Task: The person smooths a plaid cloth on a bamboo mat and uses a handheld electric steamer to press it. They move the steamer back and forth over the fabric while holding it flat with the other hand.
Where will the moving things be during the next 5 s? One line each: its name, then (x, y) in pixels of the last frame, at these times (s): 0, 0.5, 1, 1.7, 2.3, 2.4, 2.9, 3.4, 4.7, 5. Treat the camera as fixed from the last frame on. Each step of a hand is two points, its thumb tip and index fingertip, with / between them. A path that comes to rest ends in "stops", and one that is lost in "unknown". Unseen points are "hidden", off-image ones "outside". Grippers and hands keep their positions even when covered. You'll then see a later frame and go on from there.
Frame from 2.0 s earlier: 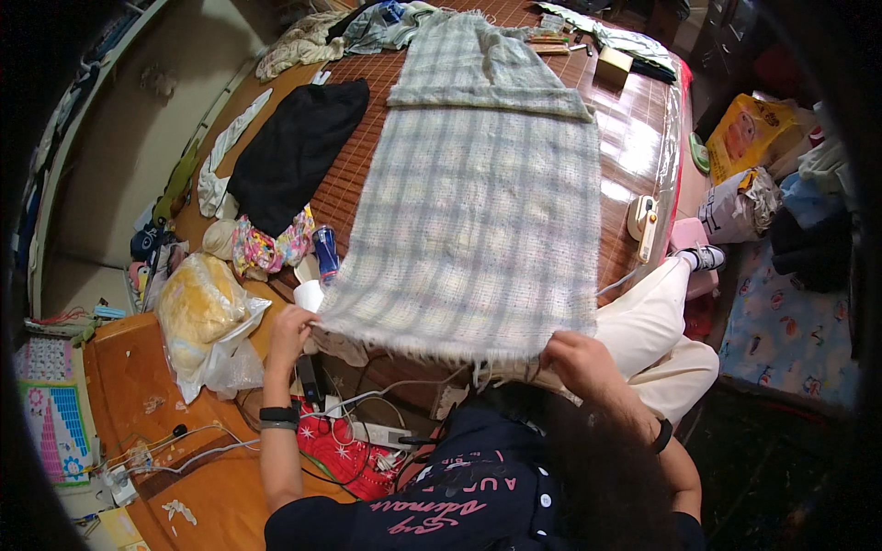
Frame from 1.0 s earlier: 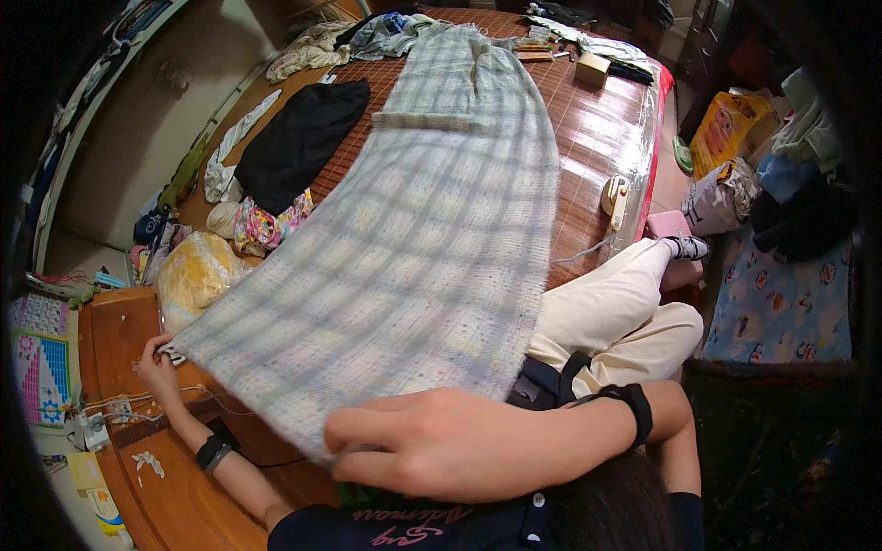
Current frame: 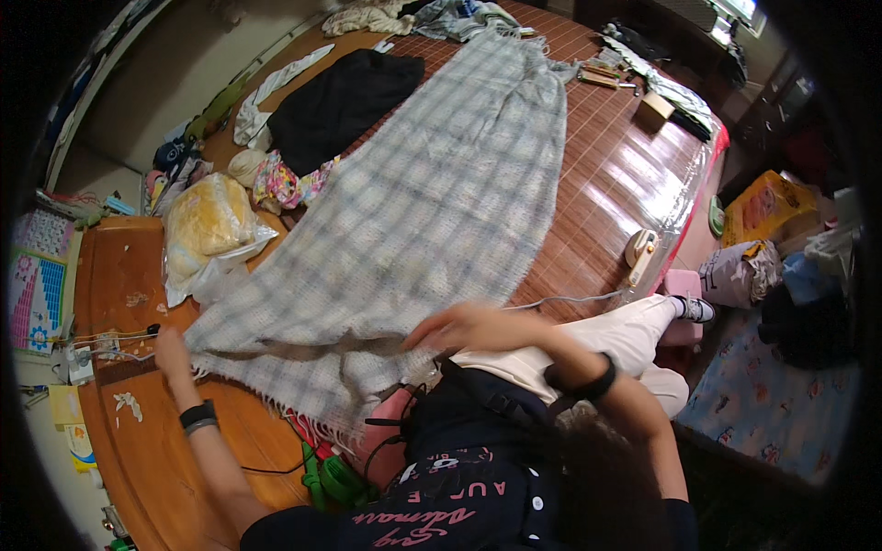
grey plaid cloth: (427, 220) (427, 196) (448, 188) (446, 181) (465, 191) (466, 188) (466, 199) (459, 213) (484, 189) (489, 187)
left hand: (173, 339)/(174, 339) (507, 261)/(517, 235) (538, 287)/(547, 258) (412, 215)/(396, 193) (399, 218)/(384, 200) (415, 190)/(409, 172) (458, 167)/(455, 147) (407, 229)/(395, 199) (492, 144)/(490, 123) (498, 130)/(498, 110)
right hand: (435, 351)/(414, 346) (630, 265)/(646, 278) (590, 226)/(597, 222) (557, 183)/(556, 185) (575, 213)/(579, 209) (572, 214)/(592, 200) (545, 217)/(564, 189) (490, 309)/(489, 295) (554, 198)/(580, 172) (554, 198)/(583, 170)

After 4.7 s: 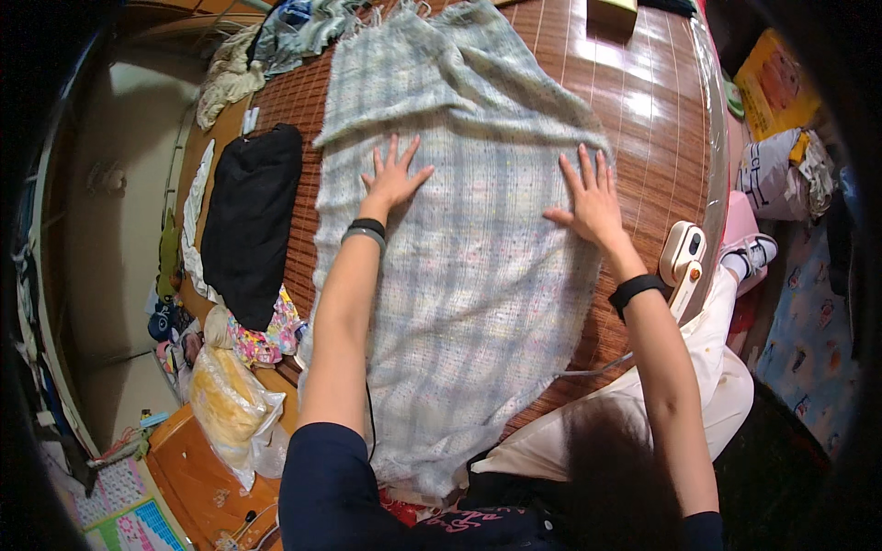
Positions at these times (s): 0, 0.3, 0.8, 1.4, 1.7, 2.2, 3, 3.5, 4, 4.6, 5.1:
grey plaid cloth: (455, 241) (459, 244) (455, 258) (442, 285) (436, 293) (436, 294) (439, 301) (442, 309) (450, 320) stops
white handheld steamer: (684, 258) (684, 258) (684, 258) (688, 242) (687, 248) (459, 324) (556, 279) (603, 253) (536, 331) (556, 294) (566, 311)
left hand: (434, 171)/(416, 140) (429, 152)/(413, 124) (396, 325)/(367, 309) (445, 311)/(414, 282) (540, 383)/(559, 360) (452, 358)/(438, 339) (469, 363)/(411, 322) (534, 375)/(536, 341) (572, 408)/(565, 378) (577, 407)/(571, 374) (579, 415)/(570, 382)
right hand: (547, 211)/(565, 155) (546, 219)/(569, 161) (557, 389)/(562, 337) (681, 253)/(681, 270) (686, 241)/(678, 253) (461, 328)/(471, 358) (564, 291)/(566, 318) (612, 259)/(599, 284) (539, 339)/(569, 354) (568, 296)/(586, 327) (575, 313)/(597, 324)

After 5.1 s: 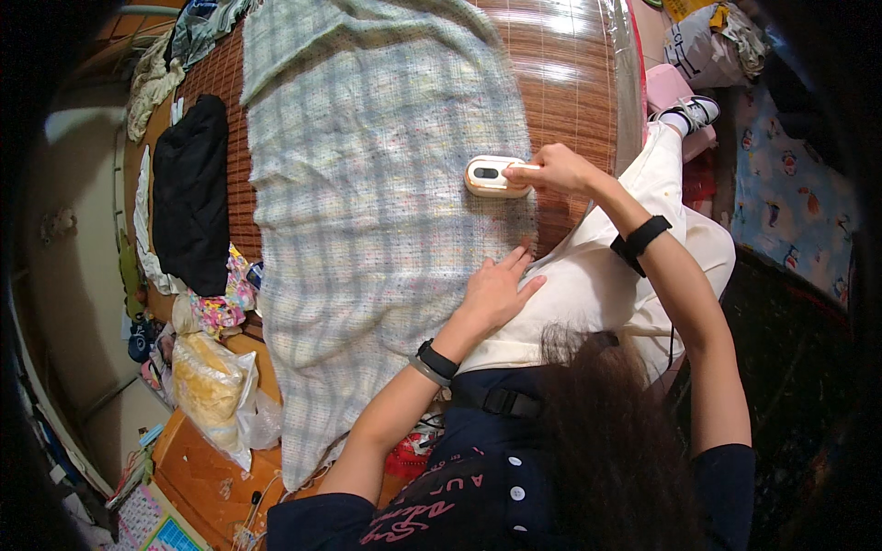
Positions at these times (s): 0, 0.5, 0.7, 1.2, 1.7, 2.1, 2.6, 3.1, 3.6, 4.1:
white handheld steamer: (498, 176) (495, 115) (501, 190) (507, 118) (414, 220) (443, 171) (459, 174) (476, 175) (469, 161) (448, 186)
left hand: (543, 281)/(526, 255) (539, 280)/(529, 250) (541, 282)/(529, 256) (543, 283)/(531, 252) (454, 254)/(380, 226) (460, 259)/(385, 226) (460, 260)/(385, 227) unknown
right hand: (504, 172)/(535, 186) (502, 115)/(532, 149) (515, 189)/(552, 207) (518, 110)/(539, 138) (414, 229)/(457, 229) (448, 171)/(481, 198) (468, 174)/(500, 199) (486, 175)/(525, 198) (480, 166)/(509, 195) (453, 186)/(496, 207)

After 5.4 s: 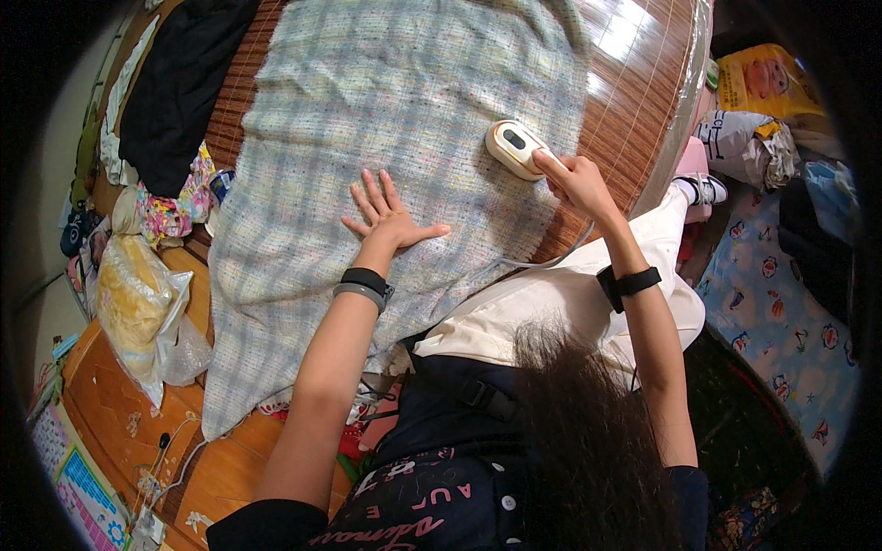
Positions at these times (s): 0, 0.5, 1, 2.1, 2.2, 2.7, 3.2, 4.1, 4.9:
white handheld steamer: (520, 150) (545, 155) (568, 165) (469, 151) (477, 152) (517, 164) (547, 175) (557, 148) (443, 142)
right hand: (536, 152)/(550, 189) (563, 162)/(568, 195) (587, 173)/(593, 209) (463, 164)/(452, 197) (470, 166)/(457, 197) (514, 173)/(491, 199) (548, 184)/(517, 201) (564, 162)/(525, 176) (434, 154)/(425, 186)

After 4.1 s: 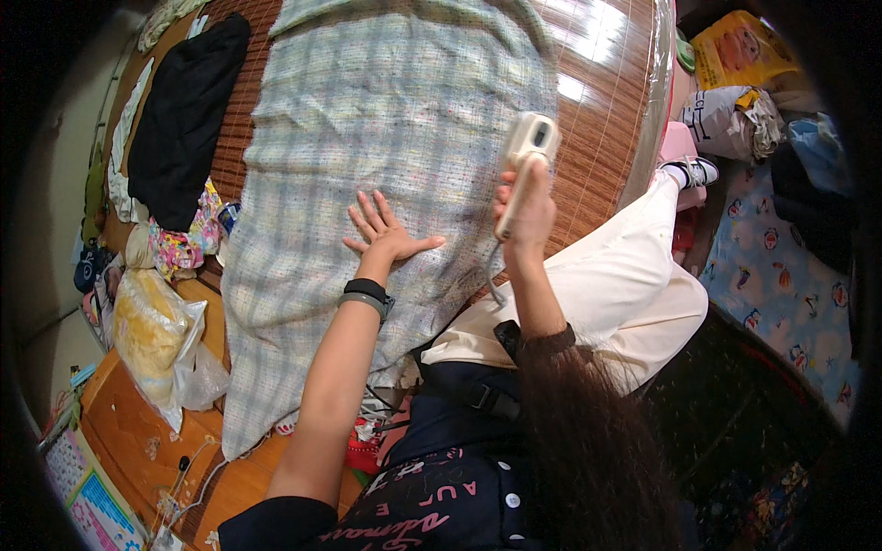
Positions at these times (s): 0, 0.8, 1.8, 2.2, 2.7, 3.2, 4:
white handheld steamer: (532, 149) (429, 159) (519, 169) (539, 175) (559, 182) (584, 177) (343, 162)
left hand: (445, 245)/(374, 194) (431, 238)/(372, 195) (443, 244)/(371, 194) (442, 245)/(372, 194) (443, 245)/(373, 194) (445, 241)/(376, 193) (305, 180)/(277, 173)
right hand: (540, 161)/(506, 180) (422, 171)/(418, 203) (518, 178)/(497, 204) (541, 183)/(519, 208) (564, 189)/(539, 211) (591, 180)/(562, 196) (331, 172)/(352, 199)

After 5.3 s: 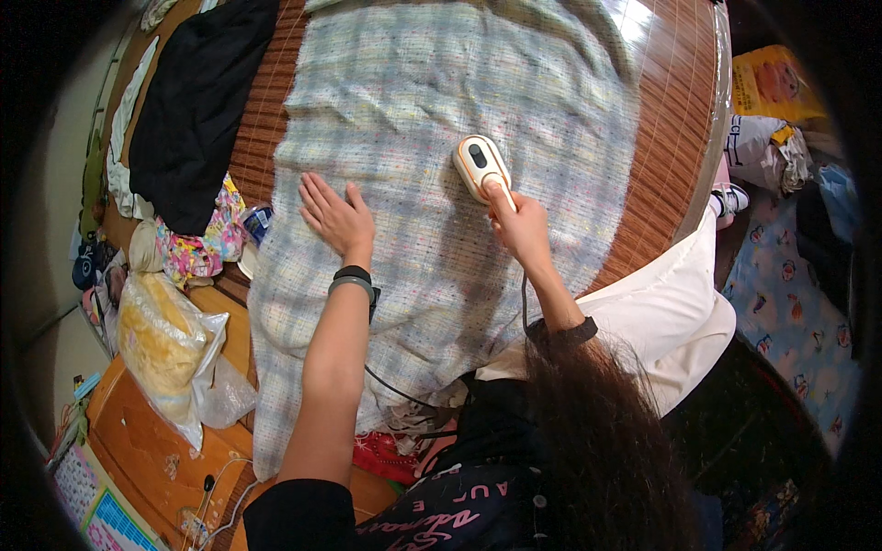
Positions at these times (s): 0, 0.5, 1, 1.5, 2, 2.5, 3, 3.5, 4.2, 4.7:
white handheld steamer: (482, 169) (528, 179) (559, 185) (602, 198) (659, 222) (391, 182) (391, 153) (376, 174) (376, 121) (334, 166)
right hand: (490, 182)/(491, 217) (540, 194)/(527, 225) (573, 201)/(554, 229) (616, 214)/(589, 233) (668, 224)/(637, 222) (394, 188)/(427, 216) (397, 153)/(431, 180) (385, 179)/(425, 205) (372, 125)/(413, 151) (330, 171)/(371, 179)

